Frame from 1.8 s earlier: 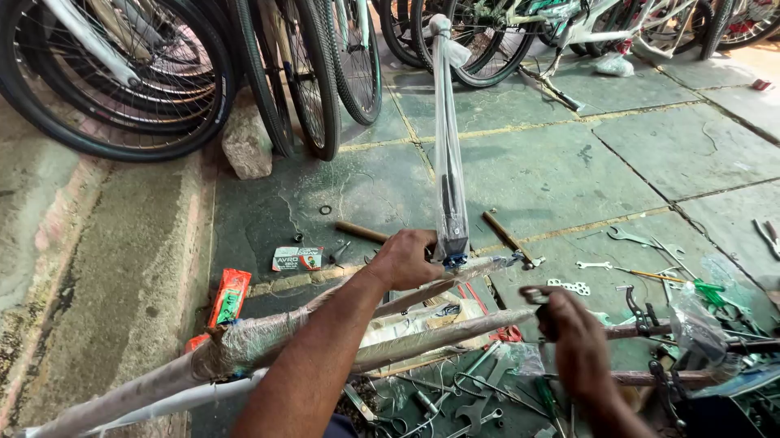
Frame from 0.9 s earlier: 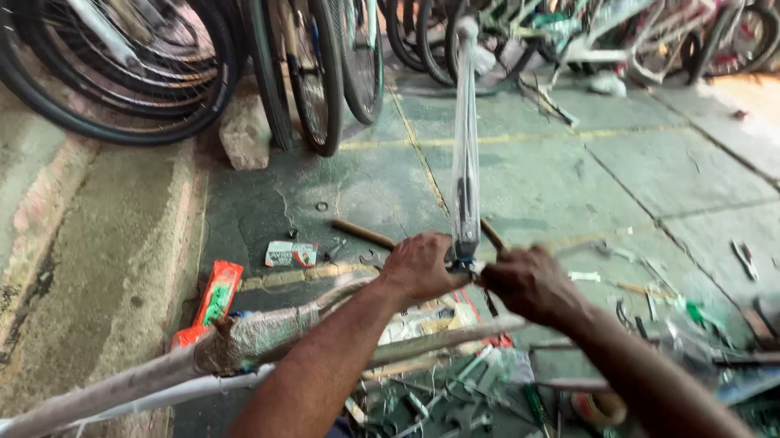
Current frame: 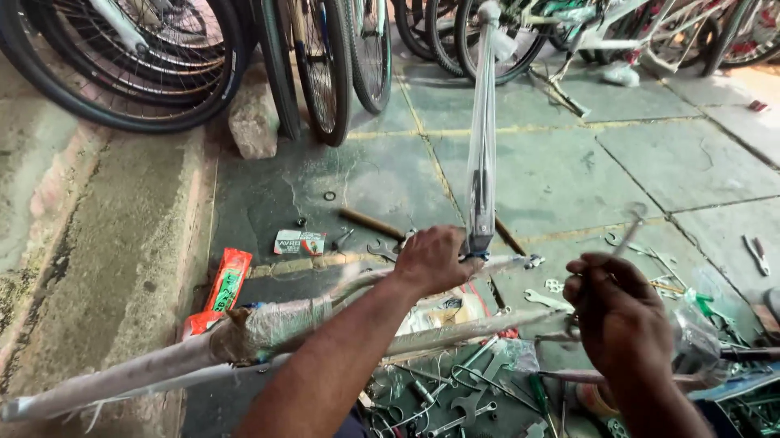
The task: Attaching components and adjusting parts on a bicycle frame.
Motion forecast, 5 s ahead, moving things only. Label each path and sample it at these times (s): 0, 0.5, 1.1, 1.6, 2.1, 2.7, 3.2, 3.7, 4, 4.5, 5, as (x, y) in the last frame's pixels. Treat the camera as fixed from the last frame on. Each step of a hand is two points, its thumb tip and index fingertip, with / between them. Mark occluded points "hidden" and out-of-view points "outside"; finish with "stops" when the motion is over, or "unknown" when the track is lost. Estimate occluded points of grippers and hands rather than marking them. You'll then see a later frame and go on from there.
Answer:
offset ring spanner: (609, 258) (560, 285) (548, 243) (549, 229) (548, 235) (532, 266) (552, 232) (532, 252) (536, 226) (542, 238) (532, 274)
wrapped bicycle frame: (280, 328) (273, 332) (289, 328) (292, 330) (331, 317) (308, 326) (292, 325) stops
plastic-wrapped kickstand: (483, 140) (484, 146) (488, 145) (493, 138) (484, 127) (491, 135) (491, 132) (486, 132) (488, 127) (486, 130) (499, 134)
right hand: (584, 283)/(571, 258) (546, 275)/(539, 277) (505, 272)/(512, 274) (503, 270)/(504, 268) (498, 272)/(498, 267) (495, 279)/(497, 283) (507, 272)/(513, 272) (500, 271)/(495, 270) (499, 264)/(506, 267) (498, 267)/(498, 267) (489, 273)/(492, 272)

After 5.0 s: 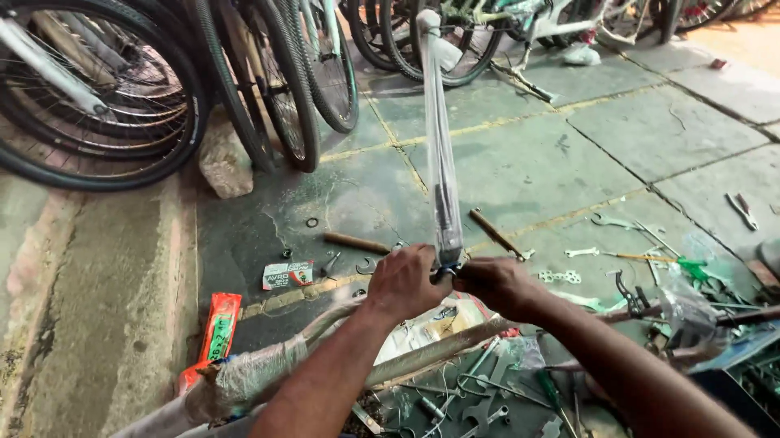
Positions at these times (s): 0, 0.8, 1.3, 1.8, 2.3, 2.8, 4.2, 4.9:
offset ring spanner: (502, 279) (503, 282) (498, 277) (492, 259) (505, 243) (495, 275) (508, 227) (501, 260)
wrapped bicycle frame: (262, 374) (265, 368) (271, 368) (271, 367) (288, 358) (282, 355) (260, 372) (255, 371)

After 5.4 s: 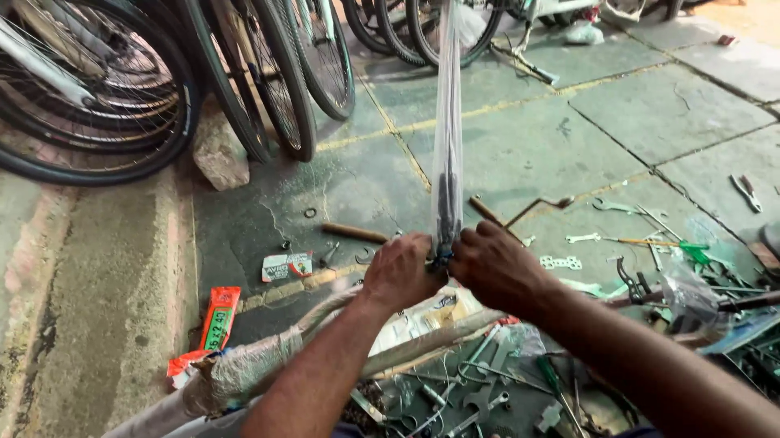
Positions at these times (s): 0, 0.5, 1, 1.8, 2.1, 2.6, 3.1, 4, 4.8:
offset ring spanner: (509, 225) (496, 248) (492, 271) (495, 271) (486, 274) (498, 266) (486, 190) (513, 259) (522, 246)
plastic-wrapped kickstand: (448, 128) (445, 127) (449, 134) (452, 136) (453, 132) (453, 131) (461, 136) (456, 133) (451, 131)
right hand: (467, 269)/(469, 267) (461, 274)/(457, 271) (452, 275)/(460, 275) (455, 275)/(458, 276) (453, 270)/(454, 269) (456, 274)/(455, 270) (470, 155)/(463, 153) (476, 259)/(475, 256) (459, 277)/(461, 275)

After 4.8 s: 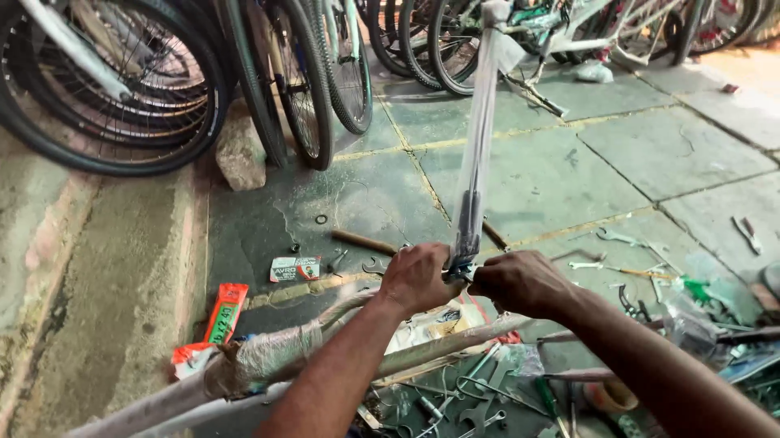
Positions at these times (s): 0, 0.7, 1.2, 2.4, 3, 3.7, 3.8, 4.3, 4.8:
offset ring spanner: (539, 263) (532, 251) (522, 243) (553, 276) (518, 300) (541, 254) (516, 284) (505, 296) (505, 295)
left hand: (463, 279)/(452, 265) (451, 274)/(441, 271) (467, 284)/(446, 272) (437, 258)/(448, 259) (450, 277)/(463, 259) (467, 286)/(457, 274) stops
right hand: (474, 288)/(476, 286) (481, 282)/(498, 287) (476, 281)/(489, 287) (477, 308)/(492, 304) (480, 292)/(492, 297) (480, 289)/(486, 288) (479, 293)/(485, 292) (476, 290)/(481, 296) (476, 288)/(488, 297)

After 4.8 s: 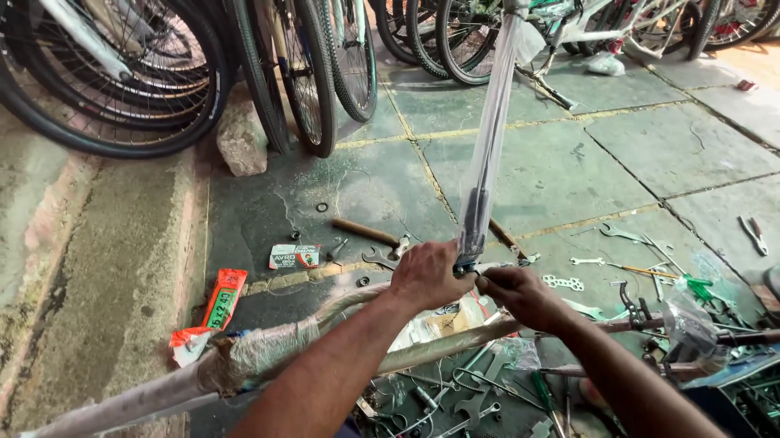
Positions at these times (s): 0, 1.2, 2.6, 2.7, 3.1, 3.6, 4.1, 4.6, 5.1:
offset ring spanner: (512, 291) (518, 288) (538, 250) (539, 244) (538, 241) (517, 277) (513, 282) (523, 264) (537, 247)
right hand: (482, 283)/(493, 292) (481, 288)/(484, 292) (484, 283)/(488, 284) (488, 278)/(488, 276) (489, 277)/(490, 276) (481, 285)/(483, 287) (476, 285)/(478, 289) (478, 289)/(483, 291) (485, 281)/(494, 280)

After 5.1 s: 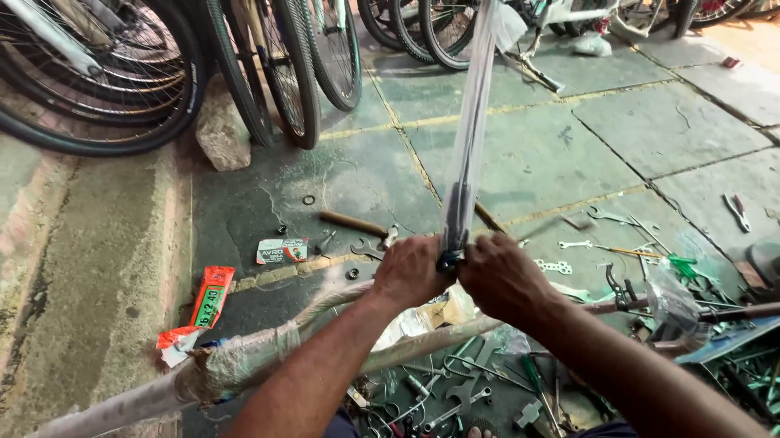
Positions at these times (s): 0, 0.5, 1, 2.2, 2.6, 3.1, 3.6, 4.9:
offset ring spanner: (526, 238) (507, 263) (507, 275) (505, 276) (500, 276) (517, 261) (538, 234) (531, 236)

